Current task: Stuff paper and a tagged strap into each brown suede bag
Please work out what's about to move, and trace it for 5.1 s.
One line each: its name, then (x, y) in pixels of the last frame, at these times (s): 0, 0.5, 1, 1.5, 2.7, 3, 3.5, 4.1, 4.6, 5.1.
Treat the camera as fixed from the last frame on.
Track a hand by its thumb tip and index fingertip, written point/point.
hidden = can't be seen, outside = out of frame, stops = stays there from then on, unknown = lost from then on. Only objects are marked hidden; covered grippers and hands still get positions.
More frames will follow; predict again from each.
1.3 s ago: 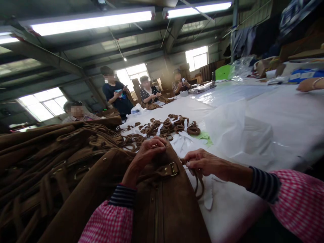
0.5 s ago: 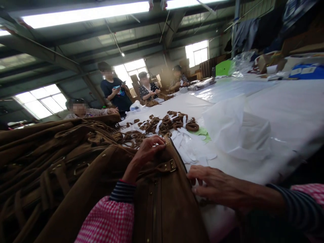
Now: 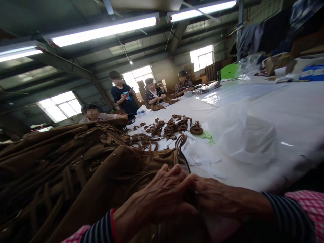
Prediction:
brown suede bag: (158, 206) (147, 219) (158, 218) (157, 222) (156, 217) (158, 209) (156, 207) (157, 212) (159, 202) (156, 201)
left hand: (199, 216)/(196, 179) (157, 195)/(145, 196) (163, 205)/(160, 200) (161, 208)/(155, 204) (159, 212)/(167, 196) (157, 179)/(157, 181) (158, 193)/(158, 189) (163, 201)/(164, 191) (162, 196)/(168, 182) (167, 195)/(161, 192)
right hand: (194, 199)/(180, 193) (191, 197)/(189, 207) (230, 191)/(211, 184) (199, 165)/(197, 169) (171, 178)/(169, 180) (166, 169)/(163, 169) (167, 182)/(168, 185) (168, 187)/(168, 192) (167, 189)/(160, 190) (203, 134)/(203, 137)

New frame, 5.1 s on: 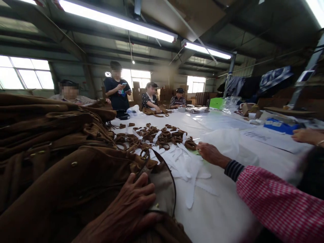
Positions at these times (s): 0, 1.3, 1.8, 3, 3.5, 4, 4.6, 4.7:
brown suede bag: (144, 223) (146, 230) (145, 235) (147, 230) (142, 235) (151, 239) (145, 240) (141, 235)
small green paper: hidden (187, 154) (155, 195) hidden hidden hidden hidden hidden
left hand: (161, 216)/(151, 211) (145, 203)/(150, 207) (149, 207)/(152, 203) (153, 199)/(159, 195) (152, 206)/(155, 200) (141, 212)/(148, 217) (149, 199)/(145, 204) (146, 201)/(145, 204)
right hand: (199, 150)/(198, 153) (186, 156)/(192, 160) (154, 194)/(160, 194) (154, 193)/(154, 192) (147, 194)/(151, 193) unknown

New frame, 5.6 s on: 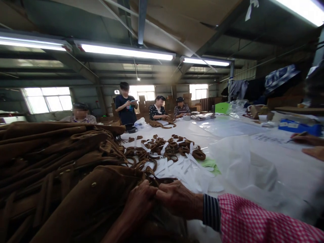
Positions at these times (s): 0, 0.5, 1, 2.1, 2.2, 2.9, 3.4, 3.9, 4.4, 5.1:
brown suede bag: (157, 226) (159, 224) outside outside outside outside outside outside outside outside
coiled brown strap with white tie: (197, 154) (195, 153) (187, 146) (199, 208) (199, 208) (199, 208) (199, 208) (211, 230) stops
left hand: (155, 200)/(157, 204) (159, 202)/(158, 204) (159, 200)/(159, 204) (160, 196)/(160, 202) (161, 196)/(161, 202) (160, 197)/(160, 202) (161, 197)/(160, 203) stops
right hand: (163, 201)/(160, 203) (197, 156)/(194, 153) (190, 145)/(193, 143) (218, 199)/(227, 203) (236, 217)/(251, 221) (208, 185)/(213, 188) (198, 178)/(198, 179) (193, 186)/(192, 190) (197, 183)/(192, 178) (196, 194)/(190, 184)

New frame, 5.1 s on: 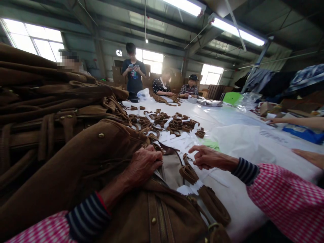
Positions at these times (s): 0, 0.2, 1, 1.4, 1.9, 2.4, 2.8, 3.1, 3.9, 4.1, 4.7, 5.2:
coiled brown strap with white tie: (202, 191) (202, 191) (203, 192) (203, 195) (203, 197) (202, 194) (201, 192) (196, 189) (196, 194) (196, 194) (191, 188) (199, 188)
left hand: (161, 162)/(160, 166) (161, 162)/(160, 166) (160, 159)/(159, 164) (160, 158)/(159, 164) (160, 160)/(160, 163) (162, 160)/(160, 165) (159, 163)/(163, 165) (157, 165)/(162, 165) (154, 158)/(158, 157) (153, 159)/(158, 161) (156, 163)/(159, 167) (159, 156)/(159, 159)
right hand: (195, 164)/(189, 156) (194, 164)/(188, 156) (187, 152)/(185, 150) (177, 161)/(175, 164) (175, 163)/(173, 166) (173, 166)/(172, 170) (170, 166)/(167, 169) (170, 167)/(165, 168) (164, 172)/(162, 169) (164, 169)/(162, 167) (164, 167)/(161, 168) (164, 167)/(163, 165)

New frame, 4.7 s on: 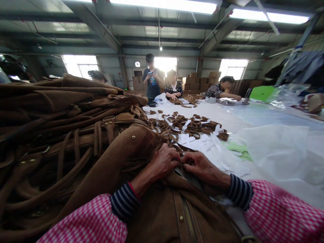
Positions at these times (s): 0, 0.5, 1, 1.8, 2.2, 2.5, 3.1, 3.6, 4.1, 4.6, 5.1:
brown suede bag: (185, 206) (184, 206) (180, 206) (180, 206) (180, 208) (180, 208) (181, 208) (185, 208) (192, 210) (196, 214) (197, 215)
coiled brown strap with white tie: (217, 191) (226, 191) (216, 192) (216, 192) (216, 192) (216, 192) (216, 192) (216, 192) (232, 189) (240, 175) hidden
left hand: (178, 163)/(181, 167) (181, 157)/(181, 160) (180, 154)/(177, 156) (183, 155)/(182, 158) (181, 157)/(183, 159) (180, 158)/(184, 160) (179, 159)/(182, 160) (179, 159)/(180, 161) (185, 190)/(197, 184) (190, 164)/(188, 172) (190, 160)/(199, 171)
right hand: (186, 167)/(184, 168) (187, 167)/(186, 165) (196, 159)/(200, 161) (185, 150)/(186, 154) (182, 152)/(184, 156) (182, 154)/(184, 157) (180, 154)/(182, 158) (177, 159)/(183, 163) (236, 188)/(226, 180) (230, 174)/(230, 169) unknown

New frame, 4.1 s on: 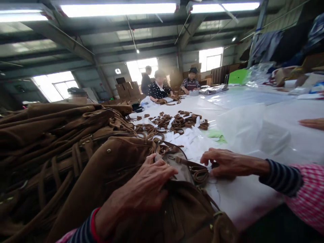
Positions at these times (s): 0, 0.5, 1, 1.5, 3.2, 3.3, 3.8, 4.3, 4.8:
brown suede bag: (172, 202) (170, 205) (166, 206) (163, 199) (167, 169) (167, 169) (166, 173) (171, 181) (179, 180)
coiled brown strap with white tie: (208, 173) (209, 161) hidden hidden hidden hidden hidden hidden hidden
left hand: (165, 186)/(175, 178) (164, 163)/(161, 171) (161, 160)/(168, 168) (165, 152)/(177, 146) (162, 121)/(161, 123) (162, 121)/(162, 125) (159, 127)/(157, 130) (155, 131)/(153, 137) (171, 129)/(171, 128)
right hand: (210, 172)/(203, 167) (201, 162)/(201, 158) unknown

